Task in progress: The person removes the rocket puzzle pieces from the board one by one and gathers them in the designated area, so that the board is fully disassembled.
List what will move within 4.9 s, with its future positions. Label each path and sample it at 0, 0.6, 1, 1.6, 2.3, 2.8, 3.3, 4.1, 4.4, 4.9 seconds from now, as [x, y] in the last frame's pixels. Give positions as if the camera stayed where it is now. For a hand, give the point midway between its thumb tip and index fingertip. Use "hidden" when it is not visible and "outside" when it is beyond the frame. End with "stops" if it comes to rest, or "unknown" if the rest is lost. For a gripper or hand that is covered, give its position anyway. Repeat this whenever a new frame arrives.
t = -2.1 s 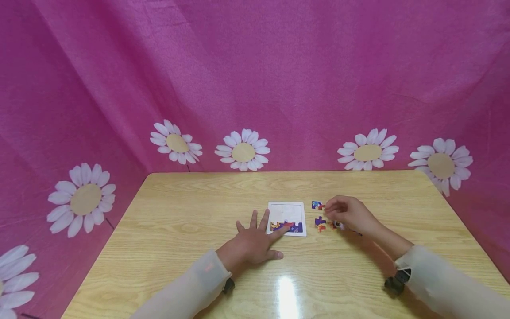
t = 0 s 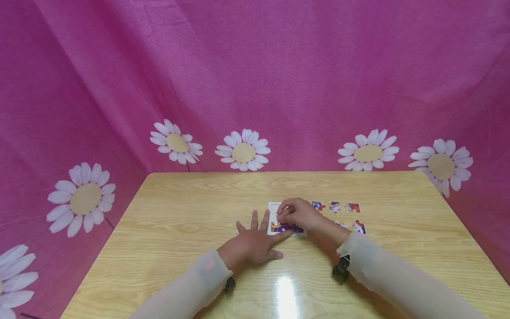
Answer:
yellow and purple puzzle piece: [277, 226] [277, 226] [277, 226] [283, 222] [304, 225] [319, 239] [322, 247] stops
right hand: [282, 215] [282, 216] [282, 217] [287, 211] [308, 215] [320, 227] [325, 236] [322, 231] [312, 224] [295, 216]

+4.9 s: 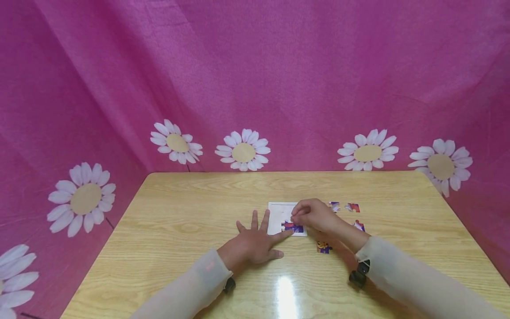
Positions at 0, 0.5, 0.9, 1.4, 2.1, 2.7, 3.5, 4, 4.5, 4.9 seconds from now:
red and purple puzzle piece: [288, 226] [288, 226] [288, 226] [288, 226] [288, 226] [288, 226] [289, 225] [304, 226] [325, 235] [341, 245]
right hand: [295, 216] [291, 210] [291, 211] [291, 212] [290, 215] [291, 214] [292, 211] [306, 212] [324, 220] [339, 229]

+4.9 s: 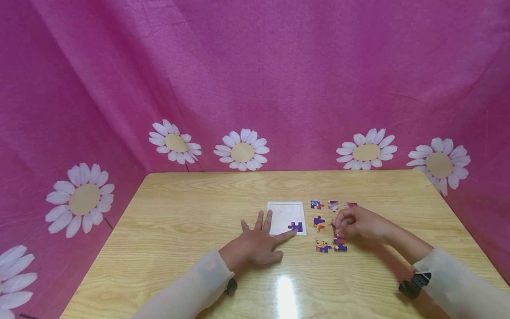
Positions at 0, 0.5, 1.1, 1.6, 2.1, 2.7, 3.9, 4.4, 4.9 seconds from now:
dark purple corner puzzle piece: [296, 227] [296, 227] [296, 227] [296, 227] [296, 227] [296, 227] [307, 226] [326, 230] [346, 237]
right hand: [338, 229] [340, 232] [329, 226] [311, 218] [301, 220] [302, 220] [310, 216] [330, 219] [348, 226]

